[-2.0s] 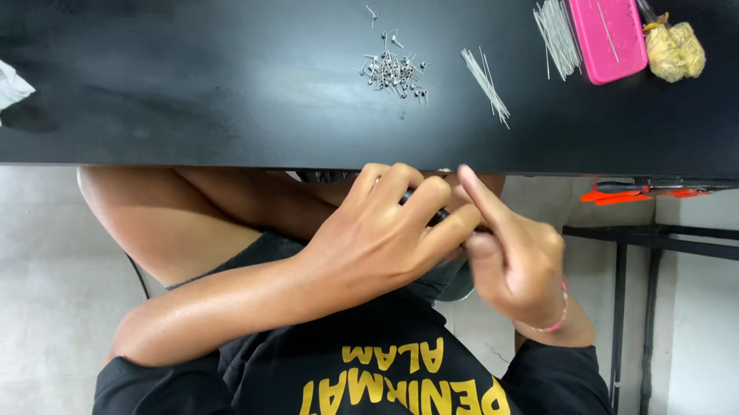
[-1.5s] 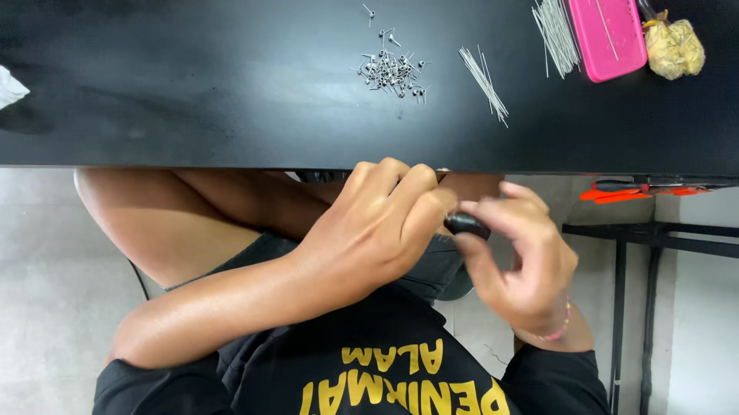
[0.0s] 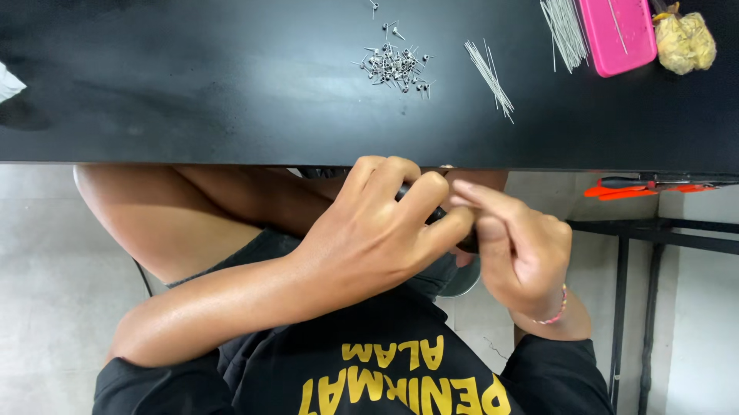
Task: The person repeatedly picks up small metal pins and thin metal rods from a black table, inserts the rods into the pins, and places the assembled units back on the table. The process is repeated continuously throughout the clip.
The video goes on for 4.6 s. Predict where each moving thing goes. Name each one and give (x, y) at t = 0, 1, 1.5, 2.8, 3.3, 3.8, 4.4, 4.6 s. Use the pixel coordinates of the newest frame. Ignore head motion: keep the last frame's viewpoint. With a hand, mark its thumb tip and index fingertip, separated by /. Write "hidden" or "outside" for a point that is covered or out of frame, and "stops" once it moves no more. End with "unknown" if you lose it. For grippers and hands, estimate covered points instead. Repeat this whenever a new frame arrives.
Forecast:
black-handled tool with metal shaft: (425, 209) (400, 170) (388, 67) (454, 232) (452, 195) (447, 204) (445, 203) (426, 192)
short black winding handle: (468, 240) (514, 149) (532, 112) hidden (502, 196) (518, 210) (481, 213) (477, 219)
thin metal rod: hidden hidden hidden (482, 244) (488, 208) (495, 164) (457, 256) (453, 260)
left hand: (466, 211)/(449, 212) (421, 197)/(412, 161) (401, 88)/(376, 69) (441, 220)/(436, 215) (456, 219)/(490, 204) (462, 216)/(482, 192) (451, 197)/(458, 196) (469, 200)/(471, 179)
right hand: (496, 213)/(468, 181) (535, 143)/(542, 128) (525, 80)/(525, 88) (510, 257)/(501, 248) (527, 174)/(514, 195) (517, 212)/(528, 195) (492, 172)/(523, 219) (469, 169)/(478, 229)

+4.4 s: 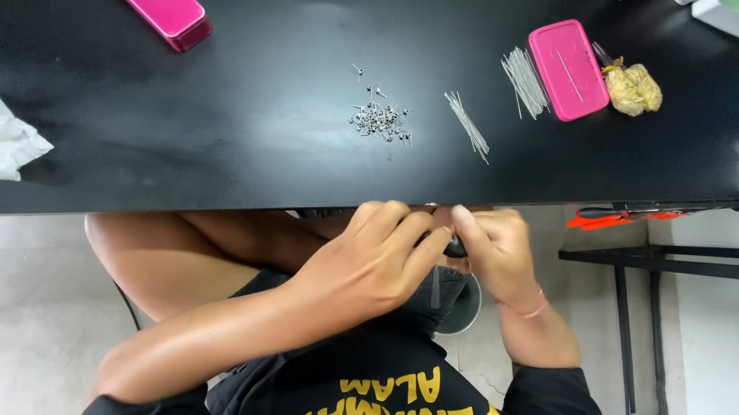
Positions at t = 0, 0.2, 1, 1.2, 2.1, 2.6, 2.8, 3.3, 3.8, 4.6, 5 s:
black-handled tool with metal shaft: (420, 239) (404, 230) (397, 226) (395, 225) (402, 234) (405, 239) (413, 243) (412, 241) (410, 238) (390, 225) (415, 242)
short black winding handle: (457, 247) (456, 252) (449, 247) (456, 260) (451, 248) (449, 265) (450, 266) (447, 252) (454, 262) (449, 257) (461, 260)
left hand: (424, 234)/(431, 233) (440, 235)/(441, 217) (433, 232)/(419, 240) (429, 226)/(413, 249) (417, 225)/(428, 224) (433, 235)/(428, 238) (419, 226)/(436, 232) (409, 230)/(417, 234) (417, 227)/(419, 244) (426, 235)/(406, 251) (421, 227)/(423, 239)
right hand: (464, 210)/(495, 250) (446, 207)/(458, 261) (454, 244)/(472, 208) (469, 225)/(448, 198) (440, 259)/(456, 248) (462, 251)/(443, 212) (449, 249)/(444, 209) (437, 261)/(450, 246) (436, 255)/(436, 223) (460, 249)/(480, 201) (441, 260)/(436, 220)

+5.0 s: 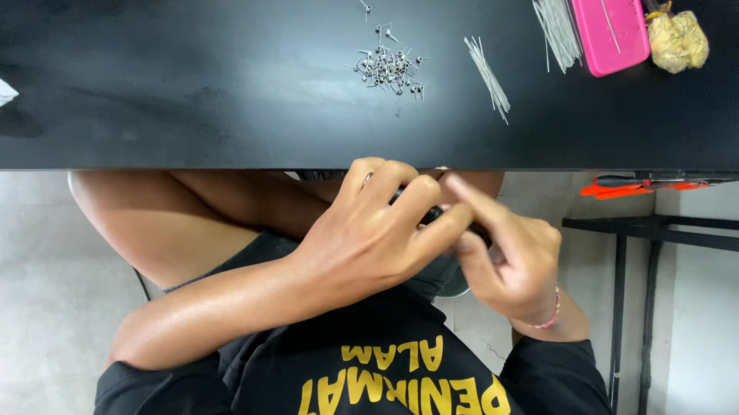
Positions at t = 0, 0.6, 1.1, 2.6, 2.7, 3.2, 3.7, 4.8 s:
black-handled tool with metal shaft: (427, 213) (419, 208) hidden (450, 235) (451, 240) (436, 187) (436, 206) (429, 196)
short black winding handle: (477, 234) (495, 215) (512, 106) hidden hidden (494, 177) (504, 215) (477, 209)
thin metal rod: hidden hidden hidden (478, 244) (477, 247) (484, 139) (478, 166) (460, 246)
left hand: (436, 197)/(436, 210) (429, 226)/(445, 179) (396, 113)/(360, 51) (437, 221)/(433, 219) (448, 237)/(448, 227) (441, 196)/(464, 171) (454, 221)/(466, 197) (450, 186)/(444, 194)
right hand: (455, 233)/(451, 188) (463, 227)/(502, 170) (484, 89)/(501, 83) (501, 257)/(500, 250) (498, 260)/(494, 252) (489, 188)/(489, 157) (502, 212)/(499, 205) (471, 214)/(482, 216)

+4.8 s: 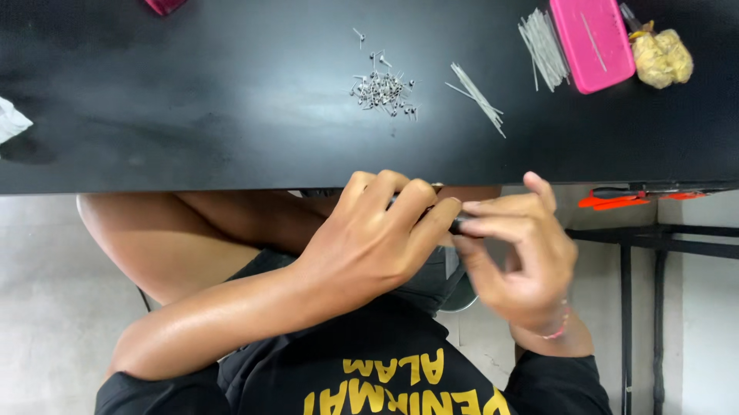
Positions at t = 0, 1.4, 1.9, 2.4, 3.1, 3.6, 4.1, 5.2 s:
black-handled tool with metal shaft: (418, 214) hidden (411, 227) (419, 227) (423, 230) (416, 227) (418, 229) (395, 199)
short black winding handle: (465, 225) (460, 242) (461, 263) (467, 250) (469, 256) (465, 248) (462, 252) hidden
left hand: (436, 205)/(432, 212) (420, 211)/(427, 222) (457, 234)/(435, 238) (427, 223)/(438, 227) (432, 219)/(433, 231) (424, 223)/(435, 225) (425, 216)/(421, 234) (418, 220)/(421, 173)
right hand: (460, 229)/(470, 232) (447, 255)/(463, 225) (485, 229)/(457, 206) (470, 280)/(458, 204) (478, 274)/(451, 209) (495, 274)/(463, 193) (487, 227)/(461, 196) (524, 170)/(539, 157)

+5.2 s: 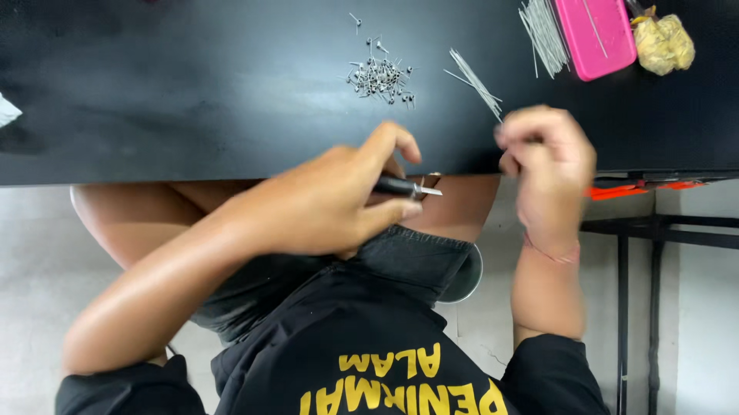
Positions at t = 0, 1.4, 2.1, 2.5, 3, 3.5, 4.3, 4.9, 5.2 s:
black-handled tool with metal shaft: (395, 187) (439, 263) (447, 262) (439, 216) (433, 221) (419, 205) (424, 214) (428, 220) (416, 214)
short black winding handle: hidden hidden hidden (497, 218) (486, 225) (475, 219) (462, 225) (471, 240) (464, 234)
thin metal rod: hidden (477, 263) (461, 276) (482, 173) (471, 180) (463, 263) hidden hidden (458, 223)
left hand: (419, 208)/(421, 160) (428, 249)/(426, 244) (448, 274)/(487, 274) (438, 223)/(471, 206) (441, 234)/(461, 211) (466, 222)/(459, 199) (423, 198)/(445, 196) (436, 204)/(458, 202) (427, 207)/(440, 208)
right hand: (526, 157)/(541, 144) (516, 265)/(502, 258) (492, 269)/(492, 268) (511, 213)/(495, 210) (484, 236)/(491, 220) (472, 176)/(503, 223) (455, 231)/(467, 231) (466, 227)/(461, 192) (455, 248)/(467, 202)

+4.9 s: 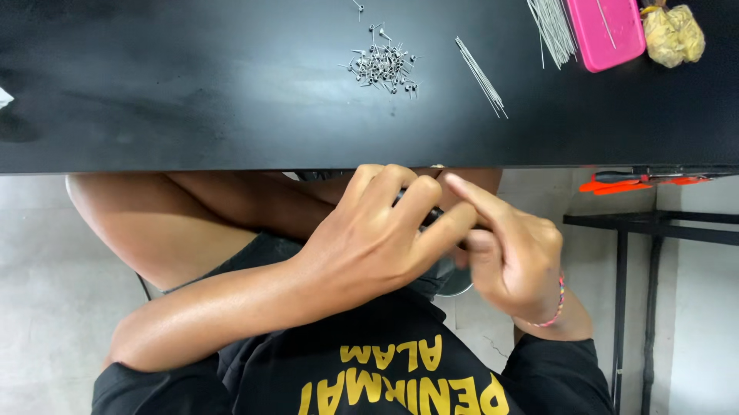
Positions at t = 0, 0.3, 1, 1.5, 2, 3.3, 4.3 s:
black-handled tool with metal shaft: (427, 214) (415, 208) (420, 218) (420, 216) (420, 215) (417, 210) (363, 67)
short black winding handle: (471, 235) (463, 229) (459, 241) (462, 225) (471, 236) (477, 227) (510, 105)
left hand: (436, 198)/(459, 197) (426, 201)/(440, 202) (420, 198)/(433, 213) (426, 205)/(430, 204) (417, 197)/(425, 221) (453, 233)/(464, 212) (389, 85)/(351, 52)
right hand: (466, 222)/(461, 186) (454, 243)/(467, 197) (463, 234)/(457, 187) (444, 237)/(469, 230) (458, 233)/(458, 200) (497, 189)/(436, 167) (498, 82)/(497, 88)

